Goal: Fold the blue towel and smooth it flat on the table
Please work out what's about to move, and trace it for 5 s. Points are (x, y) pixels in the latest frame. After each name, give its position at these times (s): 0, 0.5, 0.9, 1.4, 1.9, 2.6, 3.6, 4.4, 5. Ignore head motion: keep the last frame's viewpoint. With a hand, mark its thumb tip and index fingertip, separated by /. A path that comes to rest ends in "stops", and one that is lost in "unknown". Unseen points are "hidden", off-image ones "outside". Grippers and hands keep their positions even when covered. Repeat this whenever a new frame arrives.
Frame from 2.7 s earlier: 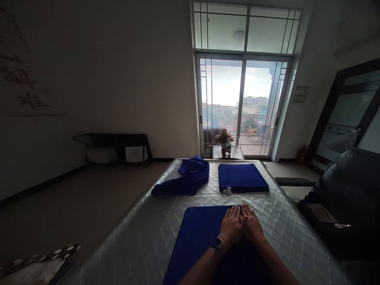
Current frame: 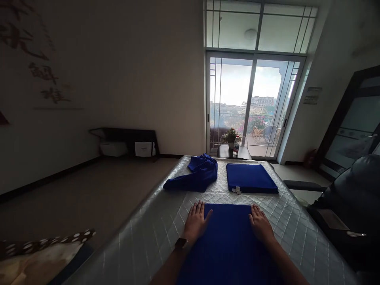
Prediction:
left hand: (212, 211)/(204, 202) (212, 211)/(203, 202) (211, 209)/(202, 203) (264, 223)/(257, 211) (227, 215)/(221, 205) (223, 214)/(216, 205) (222, 214)/(217, 204) (223, 215)/(216, 205) (261, 222)/(255, 210)

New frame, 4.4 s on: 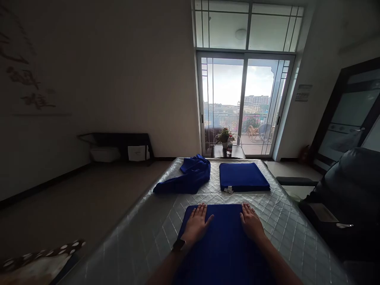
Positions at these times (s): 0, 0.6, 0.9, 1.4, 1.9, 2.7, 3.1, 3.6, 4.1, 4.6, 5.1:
left hand: (213, 215)/(207, 206) (250, 219)/(245, 208) (228, 217)/(224, 207) (200, 216)/(194, 206) stops

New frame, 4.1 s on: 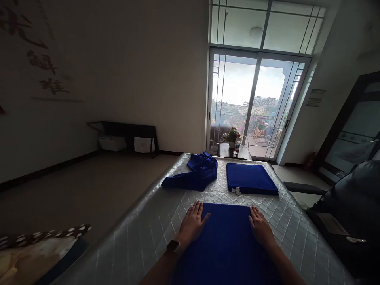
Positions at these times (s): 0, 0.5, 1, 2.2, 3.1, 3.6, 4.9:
left hand: (208, 214)/(202, 203) (208, 214)/(202, 203) (208, 213)/(202, 204) (209, 215)/(203, 204) (240, 217)/(235, 207) unknown
right hand: (250, 217)/(250, 208) (250, 217)/(250, 207) (249, 217)/(250, 208) (250, 218)/(250, 208) (251, 219)/(251, 208) (251, 219)/(251, 208) (251, 226)/(250, 213)

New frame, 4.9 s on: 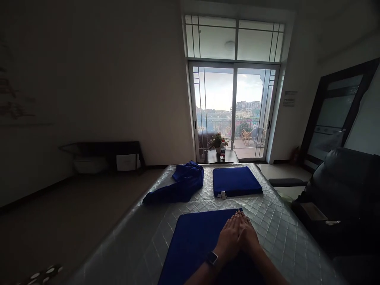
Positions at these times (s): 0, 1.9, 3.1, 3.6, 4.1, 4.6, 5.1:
right hand: (236, 228)/(235, 215) (235, 225)/(236, 213) (235, 228)/(237, 217) (237, 239)/(237, 224) (238, 236)/(239, 222) (243, 263)/(242, 244) (242, 266)/(242, 247)

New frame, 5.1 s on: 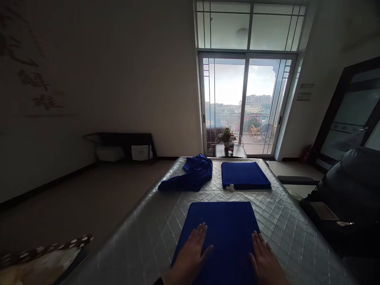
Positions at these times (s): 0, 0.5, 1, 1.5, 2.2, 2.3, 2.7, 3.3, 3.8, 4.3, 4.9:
left hand: (212, 249)/(209, 228) (223, 251)/(217, 228) (226, 259)/(226, 233) (192, 257)/(187, 234) (250, 236)/(246, 219) (251, 233)/(247, 217) (207, 224)/(202, 211) (201, 223)/(194, 211) (232, 219)/(226, 206) (227, 213)/(223, 204) (205, 211)/(198, 203)
right hand: (250, 254)/(250, 237) (249, 263)/(249, 246) unknown

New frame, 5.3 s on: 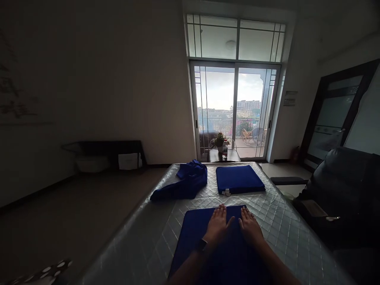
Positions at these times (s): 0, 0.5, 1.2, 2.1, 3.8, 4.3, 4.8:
left hand: (232, 217)/(225, 208) (209, 221)/(204, 212) (196, 221)/(190, 212) (224, 218)/(219, 208) unknown

